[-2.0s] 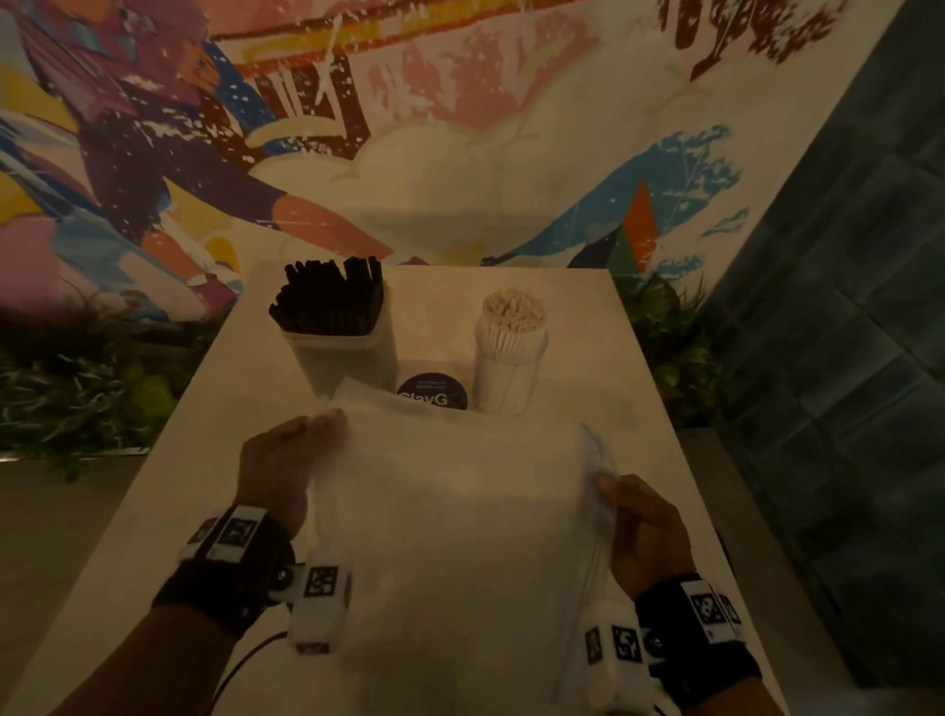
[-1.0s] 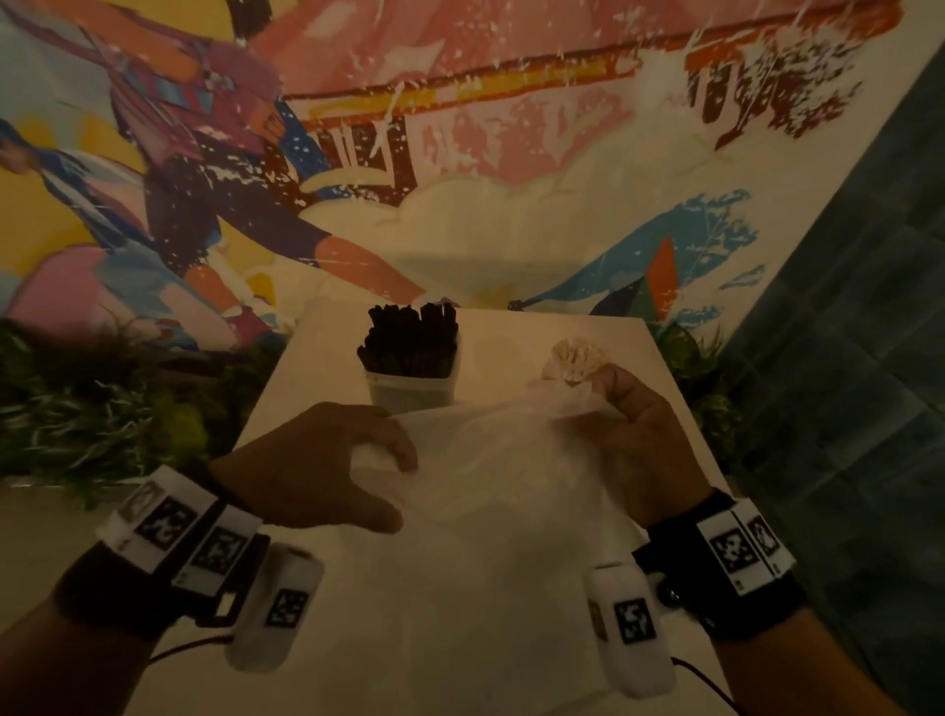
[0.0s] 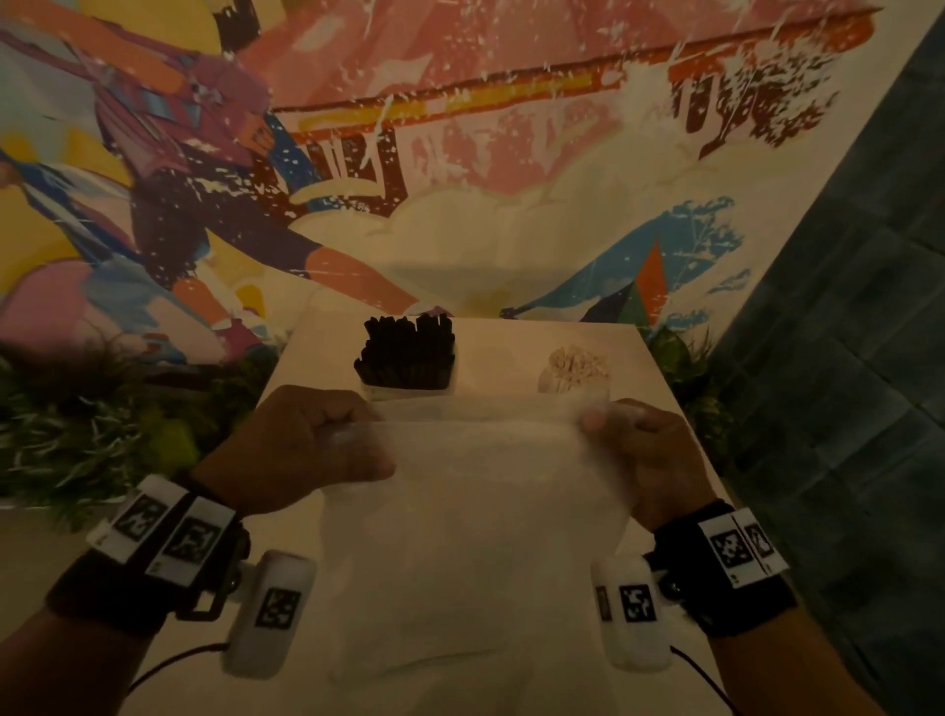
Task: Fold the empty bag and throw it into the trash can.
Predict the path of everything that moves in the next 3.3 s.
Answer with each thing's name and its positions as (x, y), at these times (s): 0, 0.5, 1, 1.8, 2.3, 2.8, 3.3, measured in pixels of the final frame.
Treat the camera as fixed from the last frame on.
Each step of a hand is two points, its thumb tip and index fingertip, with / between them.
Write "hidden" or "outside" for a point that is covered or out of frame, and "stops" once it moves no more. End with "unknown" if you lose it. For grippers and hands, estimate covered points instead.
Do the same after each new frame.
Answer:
translucent plastic zip bag: (470, 531) (485, 517) (520, 498) (493, 459) (501, 538) (538, 503) (464, 494)
left hand: (389, 467)/(395, 442) (358, 413)/(364, 405) (431, 498)/(445, 470) (377, 460)/(398, 411) (349, 474)/(389, 469) (485, 452)/(493, 433) (442, 457)/(462, 442)
right hand: (584, 428)/(577, 423) (631, 392)/(628, 408) (675, 366)/(662, 372) (603, 454)/(593, 433) (650, 482)/(626, 489) (624, 433)/(593, 412) (506, 469)/(535, 412)

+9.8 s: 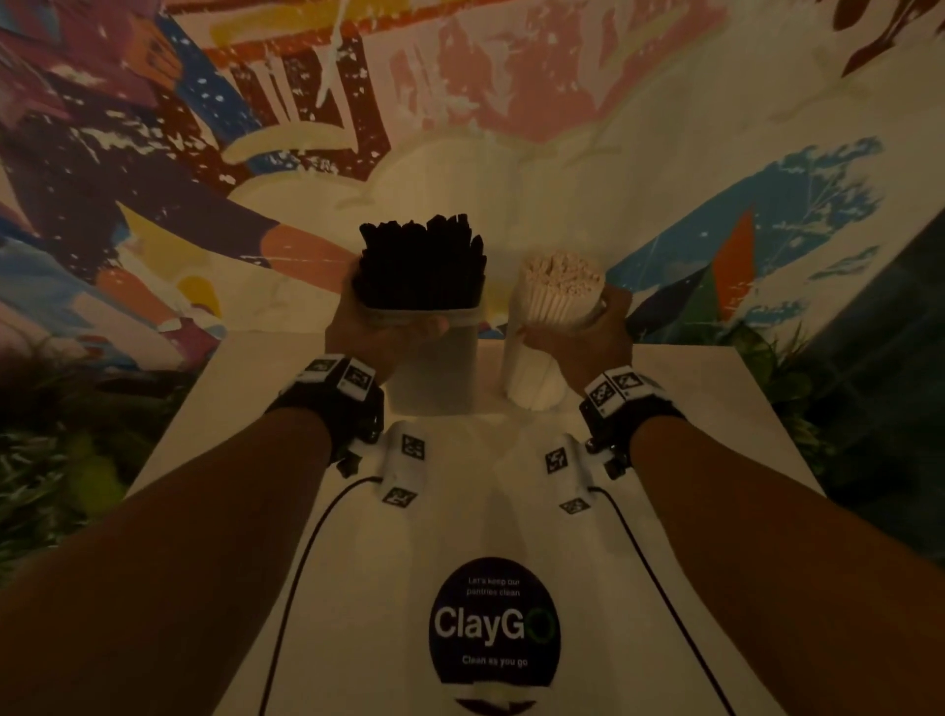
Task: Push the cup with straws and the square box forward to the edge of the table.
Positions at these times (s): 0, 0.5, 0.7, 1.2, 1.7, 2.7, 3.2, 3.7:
square box of black straws: (424, 314) (419, 299) (420, 297) (416, 294) (421, 294) (418, 292) stops
clear cup of white straws: (551, 328) (539, 314) (543, 312) (570, 311) stops
left hand: (447, 321)/(380, 260) (443, 301)/(385, 252) (443, 298)/(384, 249) (433, 295)/(385, 245) (432, 294)/(384, 245) (429, 292)/(386, 246) (431, 289)/(389, 240) (432, 289)/(368, 247)
right hand: (523, 330)/(593, 290) (511, 319)/(579, 270) (515, 317)/(575, 270) (530, 317)/(602, 270) (535, 332)/(610, 276) (539, 334)/(603, 288) stops

